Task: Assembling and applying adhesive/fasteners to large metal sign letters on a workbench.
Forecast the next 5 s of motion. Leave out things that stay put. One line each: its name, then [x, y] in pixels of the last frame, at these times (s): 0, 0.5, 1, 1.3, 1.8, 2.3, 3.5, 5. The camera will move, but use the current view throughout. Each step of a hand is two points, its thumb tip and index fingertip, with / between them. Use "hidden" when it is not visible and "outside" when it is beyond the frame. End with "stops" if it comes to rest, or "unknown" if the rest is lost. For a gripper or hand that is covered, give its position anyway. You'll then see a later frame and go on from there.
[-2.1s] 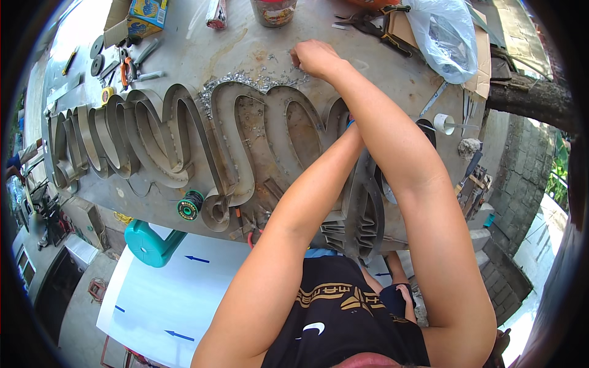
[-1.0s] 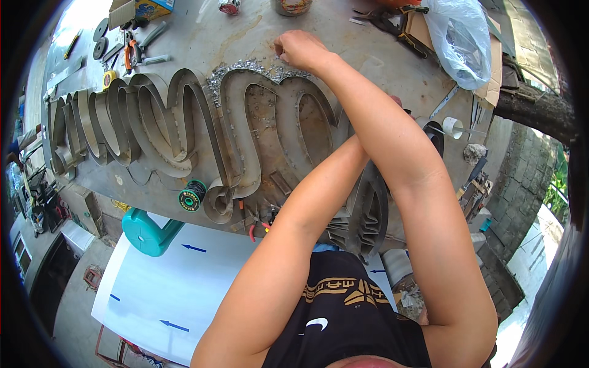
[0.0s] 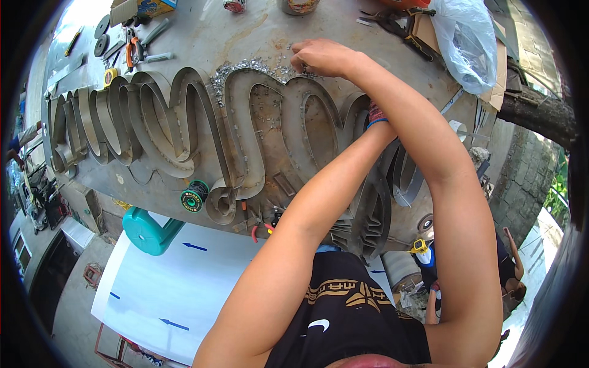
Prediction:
left hand: [405, 96]/[408, 97] [404, 93]/[404, 93] [402, 102]/[401, 98] [407, 116]/[397, 105] [415, 124]/[397, 107] [415, 125]/[395, 107] [411, 114]/[399, 109] [406, 115]/[390, 103]
right hand: [310, 66]/[303, 69] [327, 60]/[319, 56] [317, 66]/[315, 64] [335, 60]/[332, 57] [378, 59]/[372, 54] [373, 64]/[369, 58] [405, 121]/[403, 122] [396, 133]/[393, 125]

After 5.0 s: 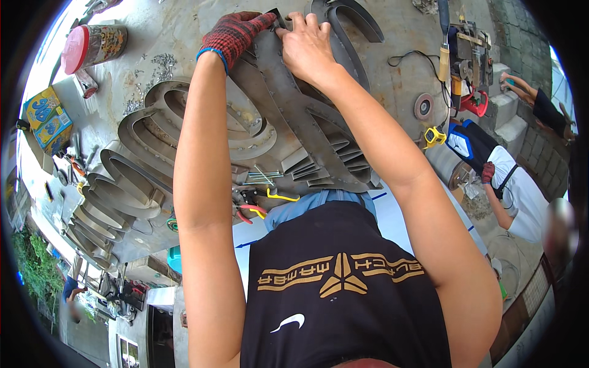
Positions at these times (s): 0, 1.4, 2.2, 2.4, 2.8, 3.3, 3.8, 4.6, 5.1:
soldering iron with wooden handle: [445, 40] [445, 40] [445, 40] [445, 40] [445, 40] [445, 40] [445, 40] [438, 35] [464, 56]
left hand: [274, 17]/[262, 19] [268, 18]/[263, 19] [267, 17]/[261, 17] [266, 17]/[261, 17] [266, 17]/[261, 17] [264, 19]/[260, 16] [268, 15]/[259, 17] [255, 19]/[250, 20] [263, 17]/[259, 18]
right hand: [288, 41]/[281, 35] [284, 41]/[277, 35] [286, 44]/[280, 39] [287, 47]/[281, 42] [286, 45]/[280, 40] [282, 36]/[284, 34] [365, 46]/[356, 29] [428, 54]/[435, 54] [460, 93]/[461, 90]

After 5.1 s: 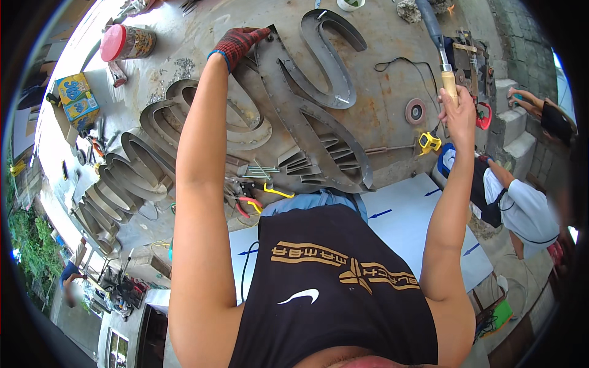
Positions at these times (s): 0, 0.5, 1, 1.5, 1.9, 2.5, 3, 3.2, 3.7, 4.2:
soldering iron with wooden handle: [442, 53] [306, 80] [289, 73] [283, 73] [281, 78] [409, 70] [429, 39] [424, 38] [417, 38] [423, 42]
left hand: [265, 32]/[264, 33] [276, 27]/[269, 33] [280, 26]/[271, 33] [284, 26]/[273, 33] [285, 26]/[274, 32] [277, 28]/[271, 31] [264, 33]/[262, 35] [260, 34]/[257, 35] [252, 37]/[249, 37] [261, 33]/[257, 35]
right hand: [441, 89]/[444, 88] [335, 125]/[344, 99] [310, 114]/[320, 88] [305, 107]/[318, 83] [308, 115]/[322, 88] [413, 122]/[425, 112] [416, 64]/[424, 62] [413, 64]/[420, 61] [406, 64]/[416, 61] [444, 87]/[455, 85]

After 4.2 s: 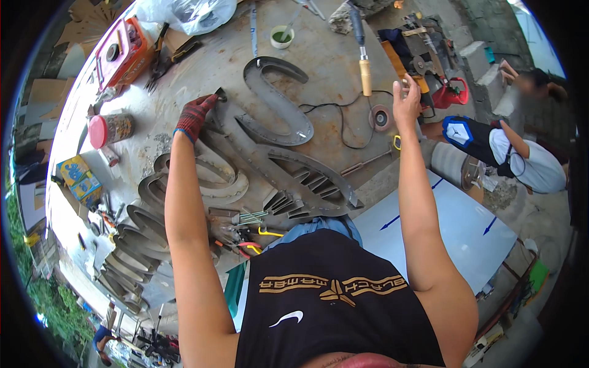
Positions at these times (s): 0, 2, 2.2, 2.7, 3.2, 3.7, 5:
long wire-wrapped metal soldering rod: hidden [432, 68] [432, 68] [466, 72] [459, 49] [306, 130] [244, 140]
left hand: [214, 97]/[214, 98] [221, 90]/[220, 91] [222, 89]/[220, 92] [216, 91]/[216, 93] [219, 91]/[219, 92] [221, 90]/[221, 90] [226, 84]/[224, 97]
right hand: [395, 83]/[406, 76] [448, 95]/[454, 79] [451, 92]/[456, 76] [468, 85]/[478, 77] [462, 74]/[472, 69] [337, 169]/[345, 160] [258, 174]/[270, 169]

